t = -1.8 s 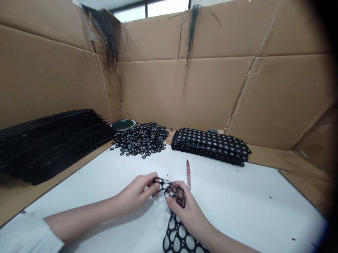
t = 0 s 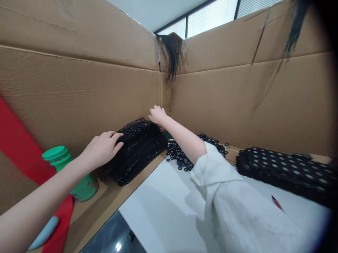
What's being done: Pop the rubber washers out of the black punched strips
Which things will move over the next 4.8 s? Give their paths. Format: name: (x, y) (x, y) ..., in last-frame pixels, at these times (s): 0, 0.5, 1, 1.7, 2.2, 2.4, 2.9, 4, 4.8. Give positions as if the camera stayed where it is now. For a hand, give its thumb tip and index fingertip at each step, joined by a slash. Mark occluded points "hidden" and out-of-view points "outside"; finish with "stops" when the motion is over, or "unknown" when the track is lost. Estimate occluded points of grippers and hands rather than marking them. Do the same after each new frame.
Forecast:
empty black rubber lattice strip: (132, 126) (124, 133) (136, 134) (220, 202) (236, 193) (234, 186) (181, 111) (127, 130) (136, 125)
left hand: (123, 142)/(122, 135) (146, 126)/(145, 124) (160, 132)/(162, 125) (209, 177)/(209, 166) (197, 143)/(196, 136) (219, 172)/(221, 173) (181, 168)/(167, 141) (110, 147)/(117, 138) unknown
right hand: (150, 116)/(151, 113) (220, 135)/(223, 138) (194, 147)/(191, 142) (210, 162)/(208, 169) (247, 165)/(246, 166) (245, 154)/(243, 156) (189, 111)/(191, 112) (148, 121)/(151, 119) (246, 138)/(249, 136)

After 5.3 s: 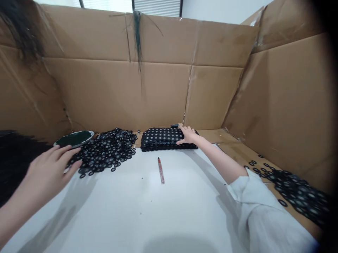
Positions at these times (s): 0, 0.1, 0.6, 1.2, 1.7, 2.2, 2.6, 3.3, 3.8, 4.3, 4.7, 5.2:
black punched strip filled with washers: (166, 134) (167, 134) (169, 137) (144, 178) (148, 184) (160, 188) (155, 184) (156, 176) (157, 175) (155, 177) stops
right hand: (177, 144)/(179, 128) (178, 145)/(179, 128) (169, 151)/(173, 129) (146, 198)/(148, 161) (166, 200)/(165, 173) (189, 187)/(195, 171) (193, 170)/(194, 169) (194, 168)/(193, 166) (195, 166)/(194, 162) stops

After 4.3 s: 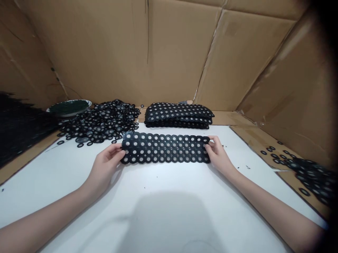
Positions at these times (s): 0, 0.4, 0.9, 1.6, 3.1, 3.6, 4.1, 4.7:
black punched strip filled with washers: (166, 148) (166, 150) (167, 148) (168, 145) (163, 148) (162, 148) (159, 148) (159, 149)
left hand: (127, 151)/(126, 146) (127, 152)/(125, 135) (125, 152)/(129, 141) (127, 155)/(126, 148) (123, 148)/(126, 148) (120, 147)/(123, 149) (119, 147)/(121, 146) (120, 147)/(119, 145)

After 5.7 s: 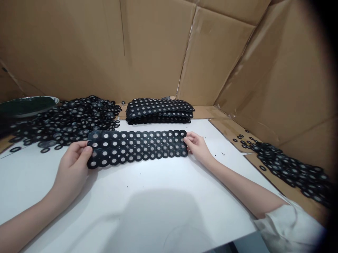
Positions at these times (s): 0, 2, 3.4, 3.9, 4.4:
black punched strip filled with washers: (138, 147) (140, 146) (144, 151) stops
red pen-shaped pick: hidden hidden (195, 149) (196, 152) (184, 130)
left hand: (93, 148)/(93, 145) (96, 148)/(93, 144) (105, 152)/(108, 145) (140, 159)/(139, 159) (140, 153)/(137, 156)
right hand: (184, 137)/(184, 138) (186, 137)/(187, 139) (197, 147)/(195, 151) (194, 155)/(196, 154) (186, 125)/(183, 126)

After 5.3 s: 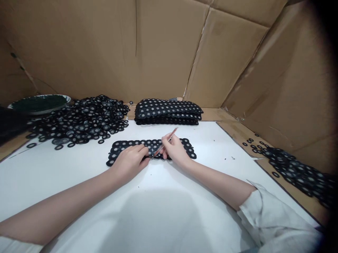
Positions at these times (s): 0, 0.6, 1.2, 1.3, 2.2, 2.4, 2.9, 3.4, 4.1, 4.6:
red pen-shaped pick: (165, 143) (167, 139) (168, 141) (167, 143) (229, 132) (266, 135) (264, 137) (205, 135) stops
left hand: (148, 157)/(146, 159) (147, 154)/(145, 157) (146, 157)/(145, 161) (134, 142)/(135, 150) (130, 146)/(131, 142) (129, 146)/(131, 142) (127, 145)/(129, 140) (126, 142)/(127, 139) (125, 137)/(127, 131) (124, 136)/(127, 130)
right hand: (161, 137)/(164, 142) (160, 146)/(163, 143) (160, 147)/(163, 146) (160, 147)/(163, 146) (226, 123)/(226, 124) (261, 135)/(263, 132) (258, 134)/(259, 132) (190, 145)/(188, 139) (197, 140)/(199, 145) (198, 140)/(200, 144)

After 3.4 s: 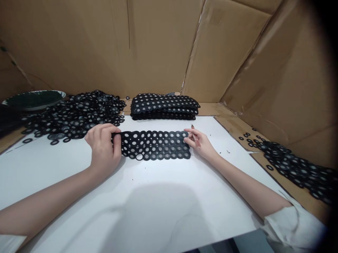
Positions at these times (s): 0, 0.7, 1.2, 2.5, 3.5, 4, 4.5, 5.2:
black punched strip filled with washers: (144, 145) (148, 139) (150, 140) (163, 142) (165, 145) (162, 144) stops
red pen-shaped pick: (193, 129) (193, 129) (193, 129) (193, 129) (149, 137) (142, 137) stops
left hand: (119, 136)/(120, 133) (119, 131)/(121, 126) (117, 130)/(120, 125) (129, 134)/(131, 133) (127, 135)/(127, 139) (124, 135)/(126, 140) (128, 138)/(124, 141) (124, 138)/(123, 141)
right hand: (184, 139)/(183, 134) (191, 134)/(193, 139) (192, 134)/(194, 138) (198, 133)/(198, 136) (143, 136)/(145, 135) (138, 136)/(139, 137) (136, 138)/(139, 138) (136, 139)/(135, 139)

